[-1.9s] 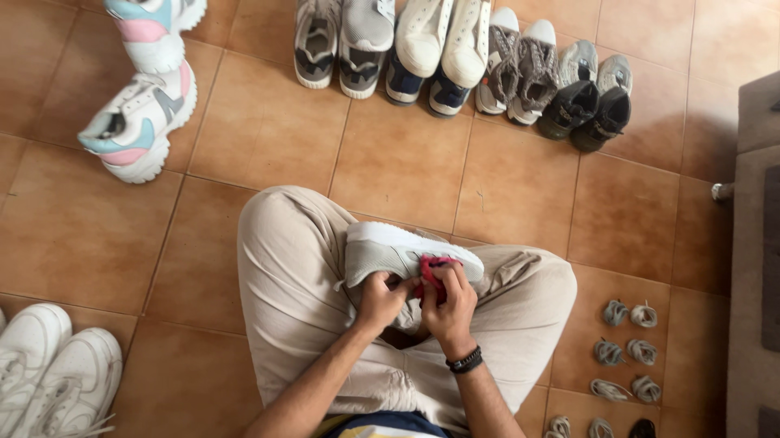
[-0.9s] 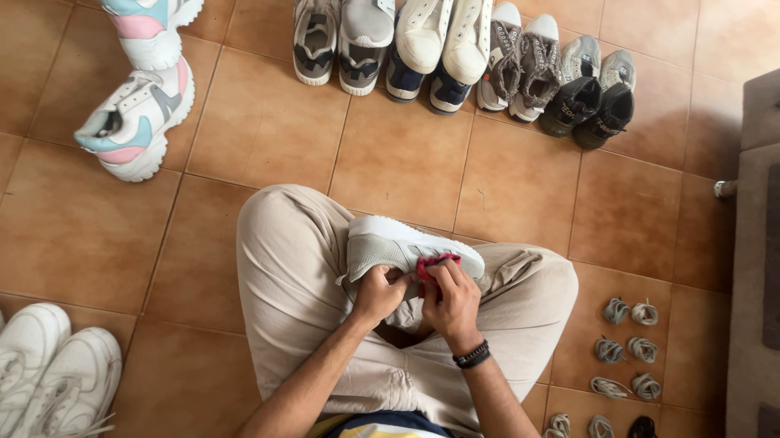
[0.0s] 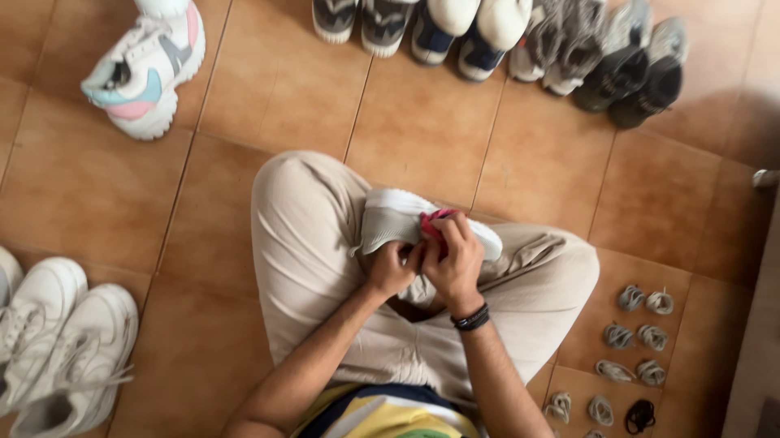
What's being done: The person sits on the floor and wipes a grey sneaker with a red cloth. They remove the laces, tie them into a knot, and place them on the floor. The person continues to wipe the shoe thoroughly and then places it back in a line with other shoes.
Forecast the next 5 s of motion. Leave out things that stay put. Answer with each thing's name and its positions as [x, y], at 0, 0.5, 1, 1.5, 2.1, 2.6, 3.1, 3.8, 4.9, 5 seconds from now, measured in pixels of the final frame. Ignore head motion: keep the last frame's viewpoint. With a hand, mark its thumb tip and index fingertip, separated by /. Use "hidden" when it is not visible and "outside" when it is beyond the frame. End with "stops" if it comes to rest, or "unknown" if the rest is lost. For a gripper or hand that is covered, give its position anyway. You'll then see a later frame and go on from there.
grey mesh sneaker: [414, 225] [416, 227] [415, 224] [418, 224] [424, 229] [423, 218] [414, 213] [432, 230] [455, 252] [452, 252]
red cloth: [434, 225] [437, 222] [436, 220] [441, 222] [462, 244] [453, 233] [433, 218] [512, 247] [523, 244] [537, 238]
left hand: [423, 247]/[422, 252] [427, 249]/[426, 254] [428, 249]/[429, 251] [426, 248]/[427, 250] [426, 251]/[429, 249] [415, 233]/[413, 226] [439, 255]/[447, 239] [455, 257]/[458, 251] [478, 285]/[483, 281] [483, 290]/[482, 286]
right hand: [434, 238]/[432, 226] [438, 235]/[433, 224] [433, 232]/[432, 221] [439, 238]/[437, 225] [455, 249]/[461, 238] [445, 238]/[450, 228] [428, 230]/[435, 220] [514, 246]/[520, 242] [521, 253]/[525, 246] [542, 250]/[541, 241]

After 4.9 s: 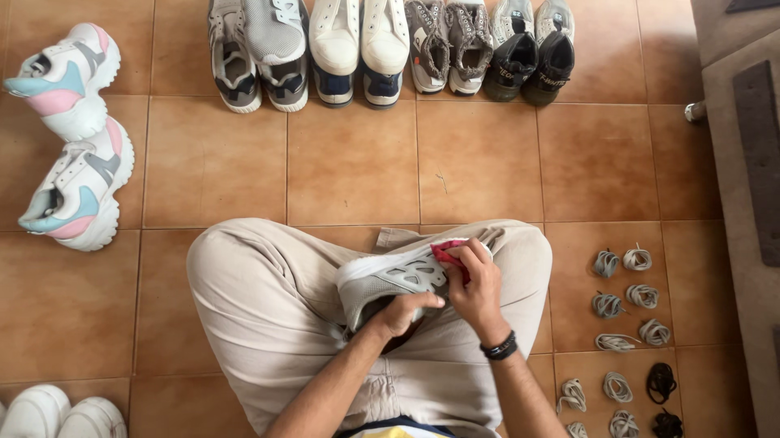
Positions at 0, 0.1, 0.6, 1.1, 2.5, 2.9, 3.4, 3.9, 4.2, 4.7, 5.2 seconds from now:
grey mesh sneaker: [406, 276] [402, 277] [405, 274] [407, 271] [423, 266] [428, 266] [423, 263] [426, 268] [430, 273] [432, 278] [433, 282]
red cloth: [450, 253] [462, 243] [474, 237] [479, 233] [484, 234] [486, 235] [446, 257] [424, 285] [447, 265] [449, 275] [441, 285]
left hand: [436, 302]/[440, 297] [441, 305]/[439, 301] [437, 299]/[439, 300] [433, 297]/[436, 295] [427, 252]/[459, 254] [421, 246]/[459, 250] [410, 243]/[454, 248] [413, 247]/[457, 261] [416, 249]/[456, 257] [416, 249]/[452, 262] [419, 254]/[454, 266]
right hand: [452, 261]/[451, 254] [470, 253]/[465, 245] [474, 247]/[470, 242] [482, 243]/[476, 237] [478, 245]/[476, 240] [489, 247]/[483, 239] [445, 270]/[434, 260] [437, 284]/[424, 275] [457, 268]/[445, 256] [456, 275]/[446, 265] [451, 280]/[444, 273]

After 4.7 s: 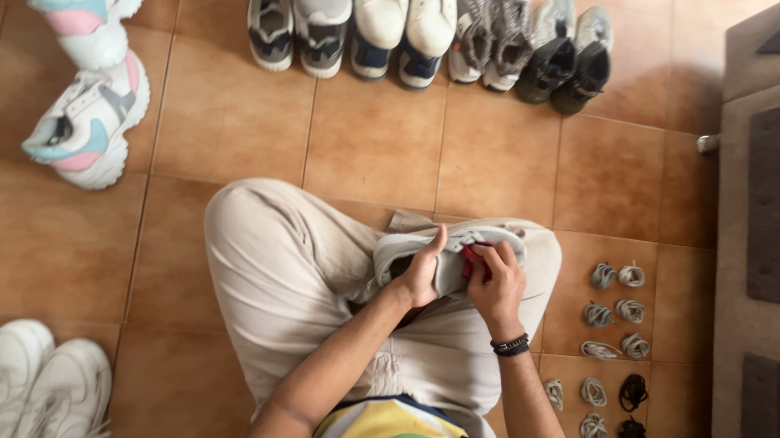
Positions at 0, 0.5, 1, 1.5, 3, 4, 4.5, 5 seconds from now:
red cloth: [470, 257] [461, 266] [460, 265] [471, 260] [474, 261] [495, 233] [475, 240] [467, 247]
right hand: [477, 258]/[470, 247] [472, 263]/[466, 254] [461, 269]/[458, 256] [473, 260]/[468, 249] [472, 269]/[474, 261] [504, 239]/[495, 235] [485, 246]/[479, 243] [481, 255]/[471, 248]

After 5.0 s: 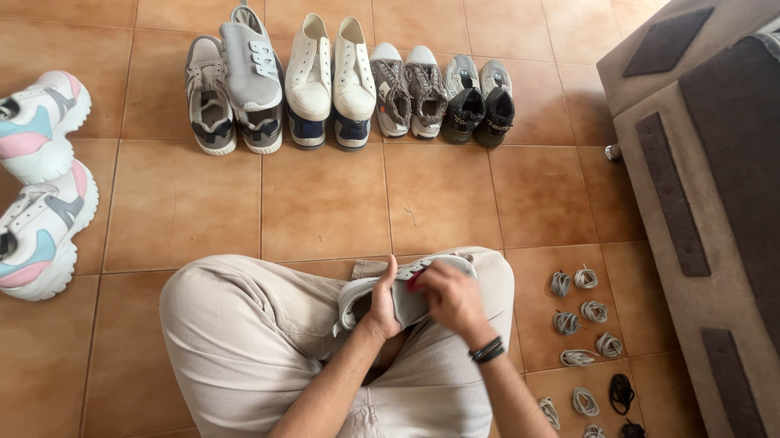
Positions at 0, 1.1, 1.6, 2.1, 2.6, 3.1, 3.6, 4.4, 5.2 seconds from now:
grey mesh sneaker: [405, 292] [407, 284] [410, 291] [416, 297] [411, 296] [409, 285] [410, 281] [410, 285] [421, 288]
red cloth: [416, 282] [400, 293] [423, 290] [453, 273] [453, 273] [415, 288] [404, 315] [428, 299] [469, 304]
left hand: [389, 258]/[424, 267] [391, 267]/[420, 283] [397, 259]/[431, 271] [397, 265]/[435, 269] [394, 264]/[435, 272] [391, 254]/[429, 267] [396, 252]/[431, 269] [398, 246]/[441, 263] [393, 253]/[439, 261]
right hand: [430, 287]/[419, 282] [413, 306]/[406, 302] [425, 298]/[422, 290] [458, 279]/[452, 277] [456, 287]/[449, 283] [425, 299]/[417, 299] [425, 313]/[410, 313] [449, 297]/[432, 299] [466, 306]/[470, 296]

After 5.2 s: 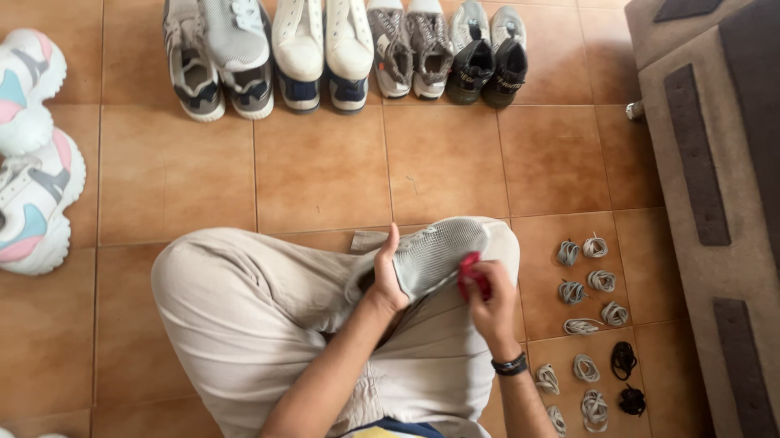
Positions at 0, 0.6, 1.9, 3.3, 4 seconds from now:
grey mesh sneaker: [422, 259] [433, 247] [435, 241] [419, 236] [433, 238]
red cloth: [472, 275] [489, 230] [454, 229] [404, 284] [419, 271]
left hand: [392, 223]/[441, 230] [456, 261]/[458, 235] [417, 227]/[449, 225] [377, 211]/[420, 209] [397, 225]/[436, 233]
right hand: [469, 278]/[473, 267] [485, 226]/[491, 216] [460, 239]/[453, 232] [414, 294]/[407, 292] [427, 280]/[418, 275]

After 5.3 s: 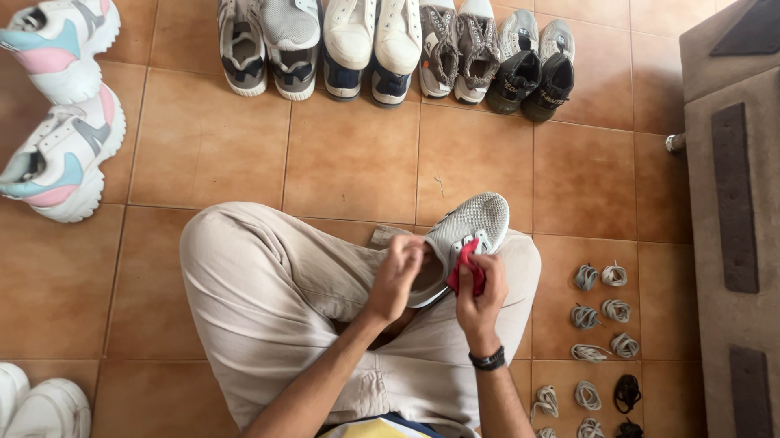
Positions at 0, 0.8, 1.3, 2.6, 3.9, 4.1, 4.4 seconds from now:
grey mesh sneaker: [453, 243] [464, 240] [450, 246] [456, 246] [441, 242] [409, 247] [387, 251]
red cloth: [467, 266] [446, 248] [458, 275] [445, 263] [439, 274] [428, 267] [367, 265]
left hand: [415, 251]/[419, 238] [415, 234]/[456, 223] [409, 232]/[410, 218] [422, 228]/[458, 215] [404, 318]/[401, 281] [407, 287]/[399, 269] [357, 238]/[360, 256]
right hand: [466, 263]/[469, 258] [451, 255]/[447, 248] [459, 279]/[462, 269] [445, 269]/[445, 260] [440, 273]/[441, 263] [429, 260]/[429, 255] [364, 268]/[373, 266]

